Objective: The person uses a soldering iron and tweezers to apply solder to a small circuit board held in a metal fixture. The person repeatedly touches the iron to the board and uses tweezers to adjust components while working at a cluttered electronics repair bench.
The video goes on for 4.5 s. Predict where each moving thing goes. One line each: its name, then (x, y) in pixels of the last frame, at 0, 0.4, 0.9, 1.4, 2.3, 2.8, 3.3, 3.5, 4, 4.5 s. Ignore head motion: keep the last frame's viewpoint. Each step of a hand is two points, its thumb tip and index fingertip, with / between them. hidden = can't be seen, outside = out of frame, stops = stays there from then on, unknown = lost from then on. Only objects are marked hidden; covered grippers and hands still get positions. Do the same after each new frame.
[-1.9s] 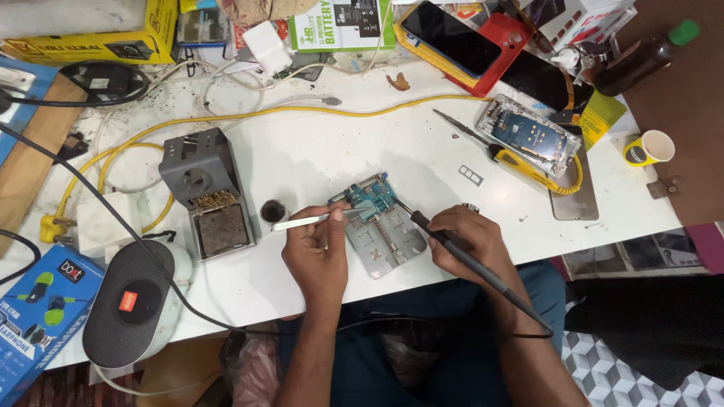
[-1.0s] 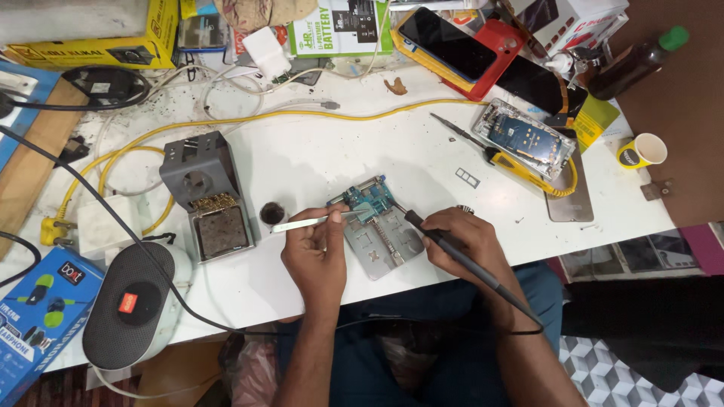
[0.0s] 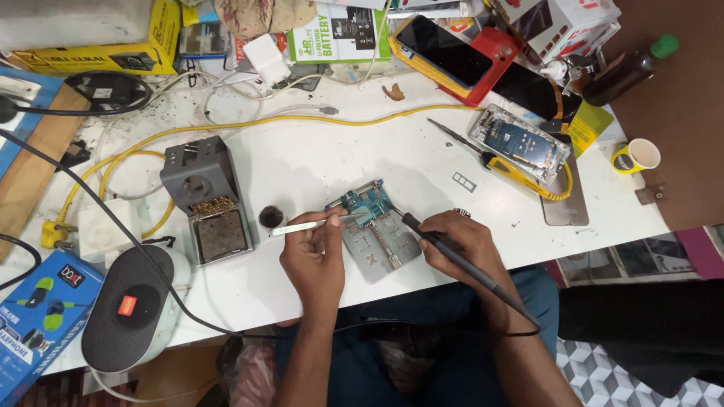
dark gray soldering iron: (457, 260) (458, 257) (459, 258) (459, 256) (460, 255) (460, 254) (459, 253) (460, 254) (458, 251) (484, 230)
right hand: (421, 244)/(426, 230) (422, 242)/(426, 229) (422, 243)/(427, 230) (422, 243)/(426, 229) (424, 242)/(427, 227) (425, 239)/(428, 225) (423, 236)/(426, 224) (424, 237)/(428, 223) (423, 238)/(427, 223) (455, 219)/(459, 205)

